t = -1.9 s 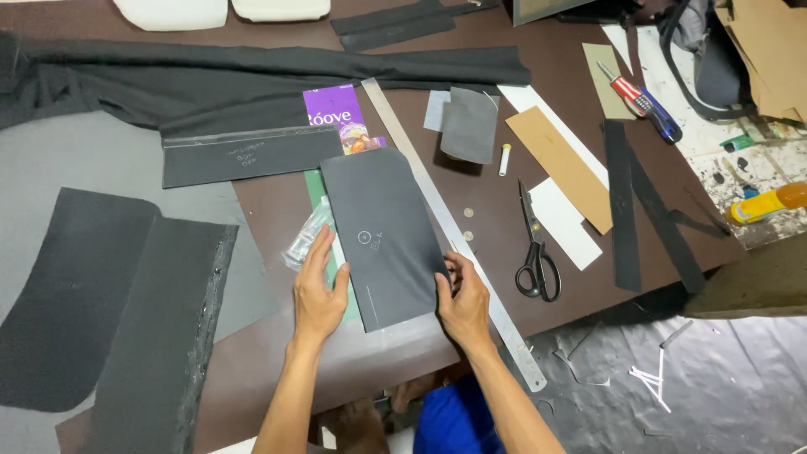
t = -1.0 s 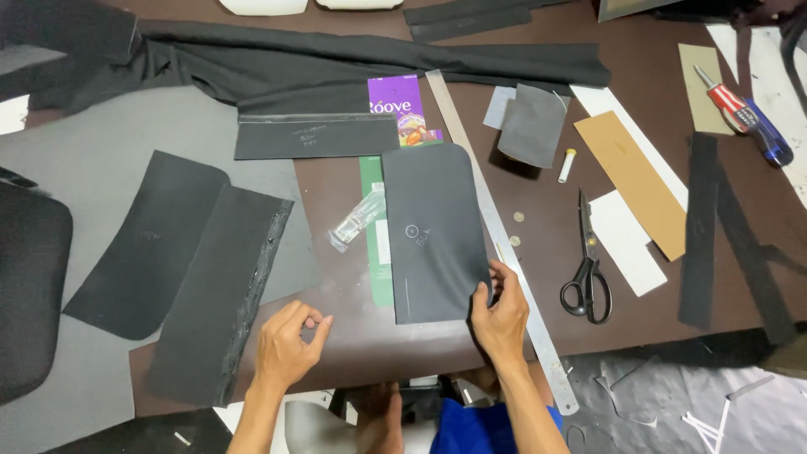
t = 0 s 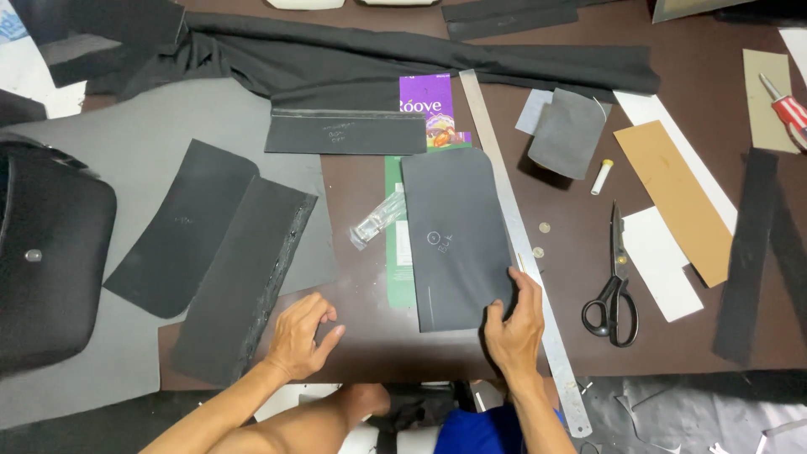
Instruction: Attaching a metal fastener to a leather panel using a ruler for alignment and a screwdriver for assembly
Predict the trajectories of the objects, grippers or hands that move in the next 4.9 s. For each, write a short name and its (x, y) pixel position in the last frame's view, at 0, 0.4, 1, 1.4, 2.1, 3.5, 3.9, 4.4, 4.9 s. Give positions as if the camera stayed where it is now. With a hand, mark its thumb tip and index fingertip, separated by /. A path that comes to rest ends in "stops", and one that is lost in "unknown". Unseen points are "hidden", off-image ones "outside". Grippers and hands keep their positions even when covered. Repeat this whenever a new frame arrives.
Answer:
red and white handled screwdriver: (788, 111) (788, 111) (788, 111) (788, 111) (788, 111) (788, 111) (788, 111) (790, 108) outside
left hand: (342, 329)/(331, 326) (342, 330)/(332, 325) (341, 328)/(331, 329) (344, 330)/(333, 336) (347, 316)/(332, 322) (339, 329)/(321, 356) (334, 325)/(316, 355) unknown
right hand: (498, 303)/(514, 272) (484, 290)/(480, 273) (460, 298)/(483, 272) (470, 290)/(490, 271) (474, 287)/(492, 267) (498, 299)/(510, 280) (543, 297)/(551, 278) (787, 124)/outside outside

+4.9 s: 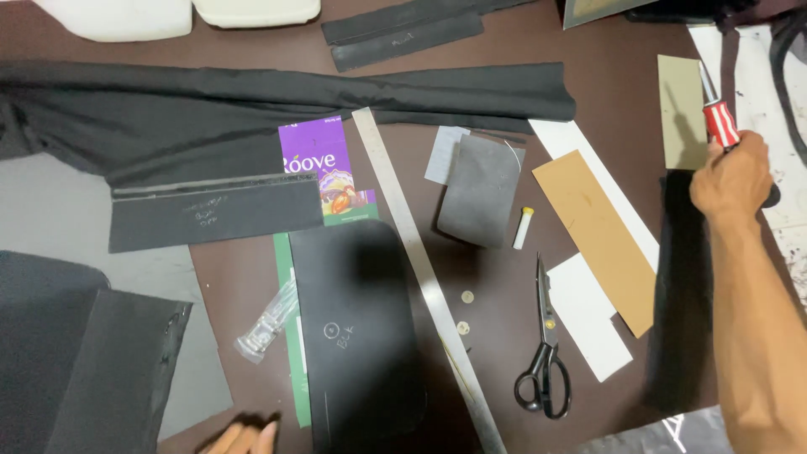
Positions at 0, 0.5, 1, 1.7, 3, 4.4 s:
red and white handled screwdriver: (720, 122) (556, 357) (481, 437) outside outside outside
small round metal fastener: (467, 296) (447, 332) (418, 383) outside outside outside
right hand: (716, 150)/(737, 141) (565, 395)/(547, 360) outside/(474, 445) outside outside outside

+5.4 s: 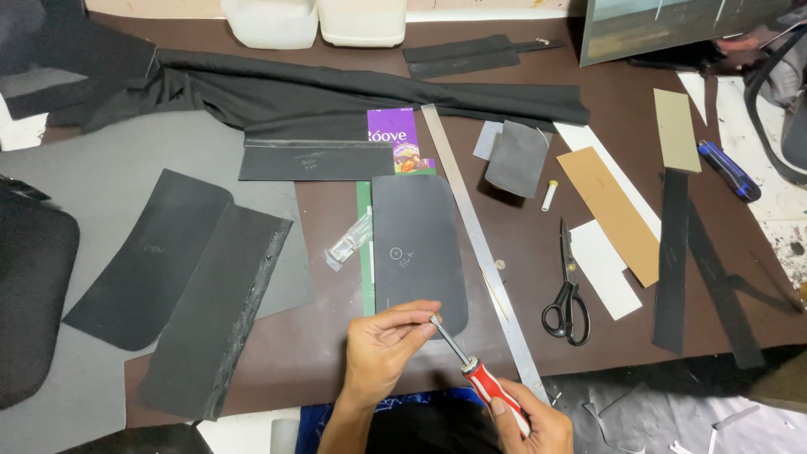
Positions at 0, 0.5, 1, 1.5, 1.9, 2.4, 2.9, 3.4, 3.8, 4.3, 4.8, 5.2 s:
black rounded panel with circle mark: (419, 253) (419, 253) (419, 253) (419, 253) (419, 253) (419, 253) (419, 253) (419, 259) (477, 183) (514, 170) stops
red and white handled screwdriver: (482, 381) (501, 350) (536, 262) (527, 250) stops
small round metal fastener: (435, 319) (352, 310) (360, 321) (359, 323) (397, 352) (452, 308) (470, 272) (486, 239) hidden hidden hidden hidden
left hand: (432, 329)/(433, 319) (358, 320)/(345, 314) (364, 327)/(358, 319) (362, 330)/(359, 320) (398, 359)/(397, 357) (368, 337)/(371, 320) (347, 319)/(350, 314) (378, 331)/(369, 306) (373, 330)/(375, 317) (355, 333)/(356, 315) (181, 331)/(158, 313) (184, 332)/(175, 319)
right hand: (496, 398)/(484, 382) (506, 370)/(506, 358) (526, 278)/(546, 268) (505, 286)/(528, 263) (404, 369)/(397, 351) (452, 311)/(452, 309) (493, 250)/(490, 239) (439, 300)/(464, 282) (498, 228)/(497, 228) (424, 308)/(432, 286) (434, 303)/(435, 292) (399, 304)/(394, 283)

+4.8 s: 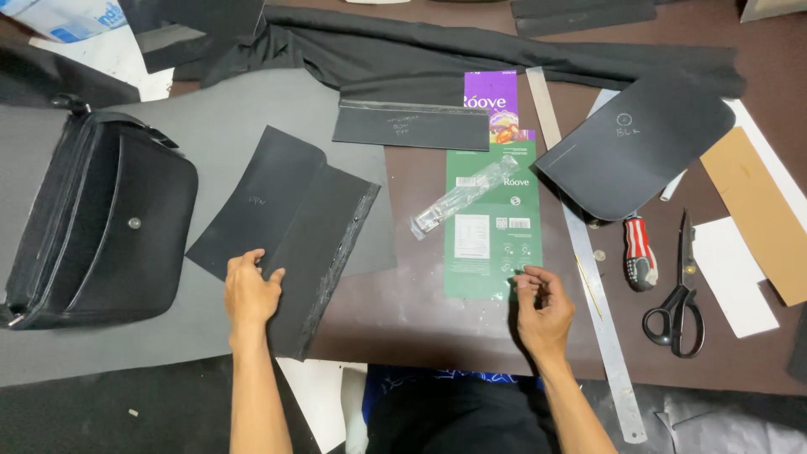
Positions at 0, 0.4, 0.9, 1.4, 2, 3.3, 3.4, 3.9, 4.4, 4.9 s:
clear plastic bag of metal hardware: (462, 197) (462, 197) (504, 171) (492, 217) (677, 211) stops
long black leather piece with glued edge: (310, 259) (313, 262) (310, 260) (309, 261) (309, 258) (320, 256) (322, 255) (321, 263) (370, 262) (401, 282)
left hand: (280, 272)/(261, 254) (281, 273)/(274, 261) (280, 272)/(277, 263) (281, 270)/(279, 259) (280, 272)/(280, 260) (288, 263)/(283, 248) (290, 263)/(282, 246) (299, 274)/(283, 259) (353, 264)/(349, 247) (391, 283)/(392, 261)
right hand: (523, 281)/(526, 270) (487, 277)/(485, 254) (455, 227)/(457, 204) (450, 284)/(451, 255) (530, 270)/(527, 247) (506, 312)/(516, 277) (485, 315)/(494, 276) (487, 332)/(488, 308) (430, 381)/(409, 357) (460, 345)/(443, 331)

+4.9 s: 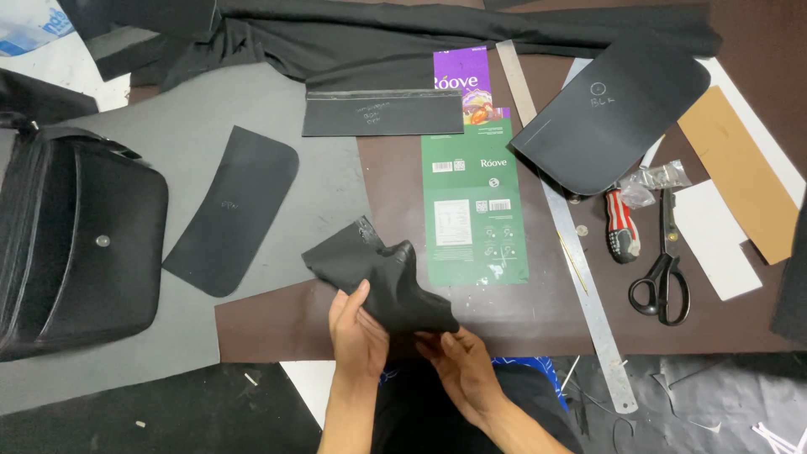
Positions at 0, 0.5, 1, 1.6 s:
long black leather piece with glued edge: (381, 277) (399, 279) (459, 261) (485, 276)
left hand: (367, 282)/(367, 259) (392, 288)/(390, 273) (381, 231)/(370, 214) (405, 244)/(385, 217)
right hand: (443, 337)/(427, 323) (455, 328)/(443, 317) (555, 307)/(564, 280) (566, 329)/(589, 309)

